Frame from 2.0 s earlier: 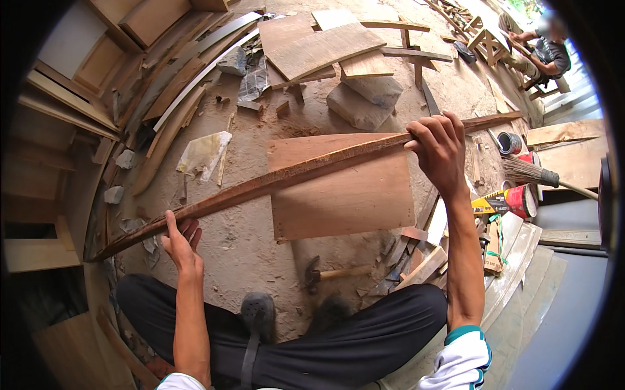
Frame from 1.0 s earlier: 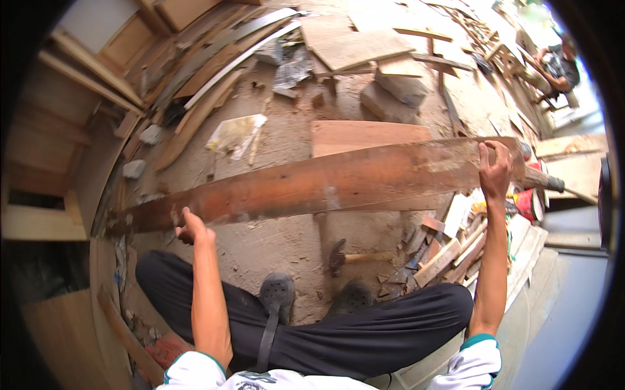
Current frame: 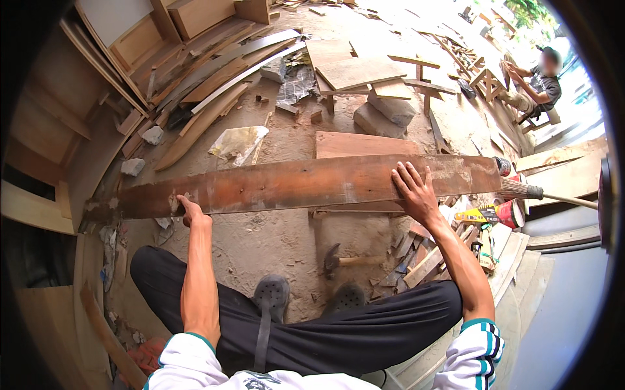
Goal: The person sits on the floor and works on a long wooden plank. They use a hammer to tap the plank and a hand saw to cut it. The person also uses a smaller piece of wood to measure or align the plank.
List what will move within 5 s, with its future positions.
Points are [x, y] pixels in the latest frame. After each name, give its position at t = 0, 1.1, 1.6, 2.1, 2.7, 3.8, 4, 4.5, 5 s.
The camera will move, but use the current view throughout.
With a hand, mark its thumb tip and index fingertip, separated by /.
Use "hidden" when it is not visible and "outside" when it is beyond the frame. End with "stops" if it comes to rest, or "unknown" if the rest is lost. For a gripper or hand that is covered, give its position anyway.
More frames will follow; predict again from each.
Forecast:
long reddish-brown wooden plank: [291, 185] [337, 172] [320, 172] [310, 172] [318, 151] [309, 153] [294, 153] [328, 148] [353, 151]
left hand: [176, 193]/[190, 213] [210, 163]/[219, 180] [224, 162]/[231, 178] [223, 161]/[230, 173] [223, 146]/[229, 165] [228, 150]/[233, 166] [227, 150]/[231, 166] [354, 152]/[340, 136] [405, 154]/[393, 129]
right hand: [397, 202]/[394, 171] [446, 186]/[466, 198] [435, 182]/[421, 191] [437, 189]/[407, 197] [435, 161]/[416, 174] [427, 161]/[421, 179] [425, 158]/[419, 177] [425, 161]/[419, 177] [419, 161]/[410, 181]

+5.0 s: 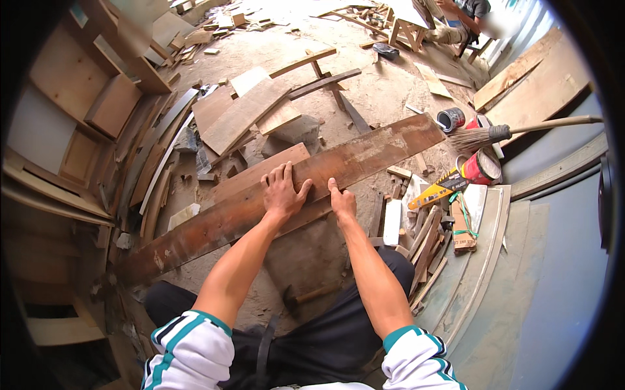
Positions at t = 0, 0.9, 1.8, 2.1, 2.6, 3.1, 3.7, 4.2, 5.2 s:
hand saw with wooden handle: [357, 119] [357, 119] [363, 129] [374, 129] [429, 194] [321, 219] [341, 220] stops
left hand: [310, 182]/[289, 161] [310, 182]/[290, 163] [309, 188]/[291, 164] [311, 186]/[292, 162] [324, 192]/[298, 162] [315, 186]/[301, 162] [301, 178]/[291, 157] [256, 166]/[245, 182] [303, 164]/[290, 156]
right hand: [332, 178]/[337, 197] [342, 257]/[346, 256] [368, 167]/[375, 161] [364, 179]/[370, 172] [446, 224]/[437, 230] [316, 210]/[334, 221] [309, 201]/[329, 218] [308, 200]/[325, 220] [302, 203]/[316, 222]

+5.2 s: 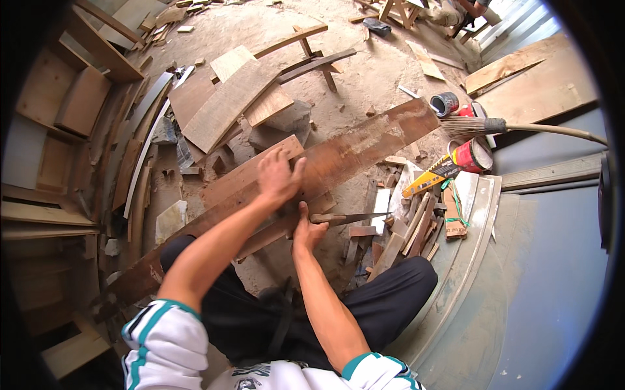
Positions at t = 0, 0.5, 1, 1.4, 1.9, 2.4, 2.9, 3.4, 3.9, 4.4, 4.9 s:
long reddish-brown wooden plank: [252, 203] [266, 200] [267, 196] [263, 200] [273, 194] [288, 185] [299, 189] [298, 187] stops
hand saw with wooden handle: [344, 218] [370, 216] [392, 133] [373, 125] [375, 123] [374, 130] [374, 131] [362, 139] [361, 155] [365, 156] [361, 144]
left hand: [298, 161]/[283, 151] [314, 169]/[296, 152] [312, 172]/[296, 153] [312, 168]/[295, 148] [334, 153]/[324, 158] [336, 158]/[322, 163] [337, 160]/[323, 166] [335, 154]/[322, 166] stops
right hand: [298, 202]/[313, 217] [326, 228]/[335, 234] [361, 176]/[375, 174] [356, 168]/[368, 164] [357, 170]/[371, 167] [356, 173]/[371, 171] [357, 173]/[372, 173] [386, 174]/[391, 182] [394, 193]/[393, 197] [400, 195]/[407, 207] [389, 178]/[402, 192]

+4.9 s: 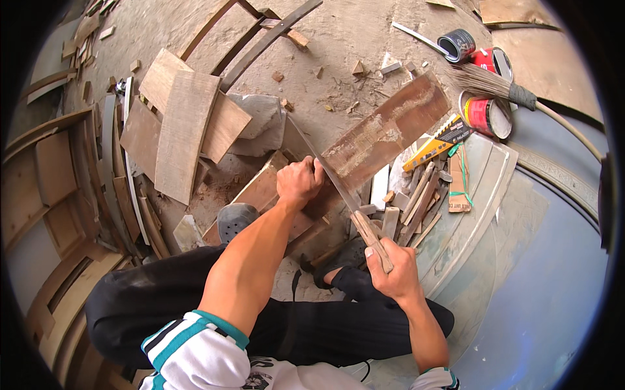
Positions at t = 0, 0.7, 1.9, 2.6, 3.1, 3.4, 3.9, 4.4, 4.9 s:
hand saw with wooden handle: [342, 190] [352, 204] [338, 183] [333, 178] [344, 192] [343, 187] [349, 195] [345, 193] [348, 199]
right hand: [370, 249]/[383, 259] [386, 266]/[395, 273] [366, 233]/[375, 239] [358, 234]/[369, 240] [377, 246]/[387, 258] [370, 237]/[378, 247] [381, 248]/[390, 258] [371, 243]/[378, 248] [373, 250]/[377, 253]

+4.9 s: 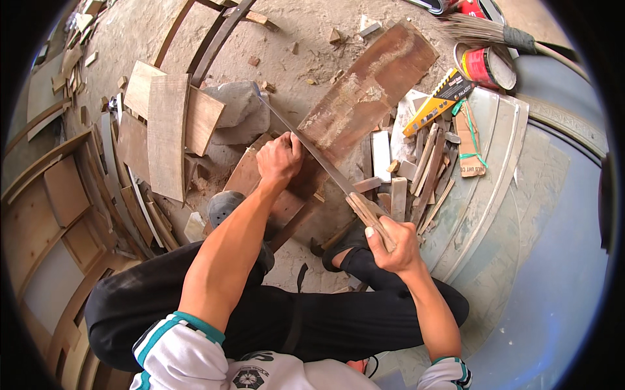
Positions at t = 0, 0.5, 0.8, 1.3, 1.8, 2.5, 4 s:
long reddish-brown wooden plank: [269, 190] [268, 186] [264, 187] [262, 185] [247, 188] [242, 205] [240, 208]
hand saw with wooden handle: [332, 171] [316, 149] [331, 169] [313, 147] [309, 143] [333, 169] [328, 161]
right hand: [367, 225]/[373, 229] [356, 204]/[363, 211] [365, 221]/[375, 229] [352, 198]/[358, 205] [347, 196]/[357, 200] [389, 211]/[386, 239] [378, 208]/[387, 233]

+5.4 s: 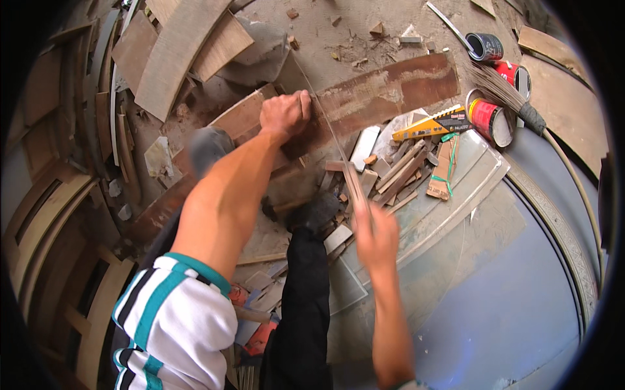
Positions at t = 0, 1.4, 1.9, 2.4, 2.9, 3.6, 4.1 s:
long reddish-brown wooden plank: [256, 144] [258, 142] [249, 138] [262, 145] [262, 145] [241, 149] [241, 149]
hand saw with wooden handle: [337, 142] [331, 136] [329, 141] [330, 142] [336, 141] [336, 148] [337, 158]
grey stone block: [261, 46] [261, 46] [261, 46] [253, 39] [249, 35] [248, 30] [248, 30]
left hand: [306, 95]/[299, 106] [303, 94]/[295, 107] [305, 94]/[299, 106] [274, 51]/[283, 33] [267, 64]/[274, 60] [309, 150]/[286, 96] [307, 152]/[287, 95]
right hand: [358, 207]/[356, 221] [344, 191]/[344, 208] [345, 195]/[349, 220] [353, 198]/[352, 226] [359, 194]/[356, 223] [364, 211]/[374, 229] [375, 225]/[368, 247]

